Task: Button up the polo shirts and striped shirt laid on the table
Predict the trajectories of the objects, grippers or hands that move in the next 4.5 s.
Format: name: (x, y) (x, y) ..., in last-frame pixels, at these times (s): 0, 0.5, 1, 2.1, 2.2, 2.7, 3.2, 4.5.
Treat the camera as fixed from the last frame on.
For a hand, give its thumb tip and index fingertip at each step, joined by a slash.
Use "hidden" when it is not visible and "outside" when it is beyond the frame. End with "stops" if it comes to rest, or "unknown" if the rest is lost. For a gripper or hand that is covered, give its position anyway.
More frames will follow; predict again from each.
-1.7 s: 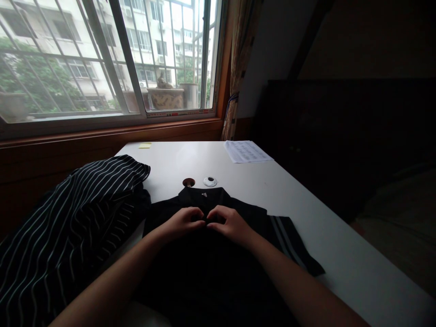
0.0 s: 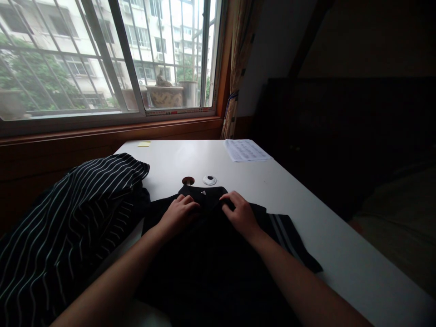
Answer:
black polo shirt with gray-striped cuffs: (210, 255) (210, 254) (210, 255) (210, 255) (210, 254) (210, 255) (211, 257) (222, 238)
left hand: (198, 214)/(201, 210) (193, 205)/(195, 207) (191, 204)/(193, 206) (189, 203)/(192, 204) (190, 203)/(192, 204) (197, 207)/(200, 208) (212, 246)/(218, 234) (224, 228)/(220, 187)
right hand: (224, 205)/(219, 202) (226, 203)/(221, 200) (228, 200)/(224, 198) (235, 196)/(233, 193) (234, 196)/(232, 193) (222, 204)/(223, 188) (226, 209)/(213, 196) (212, 221)/(212, 194)

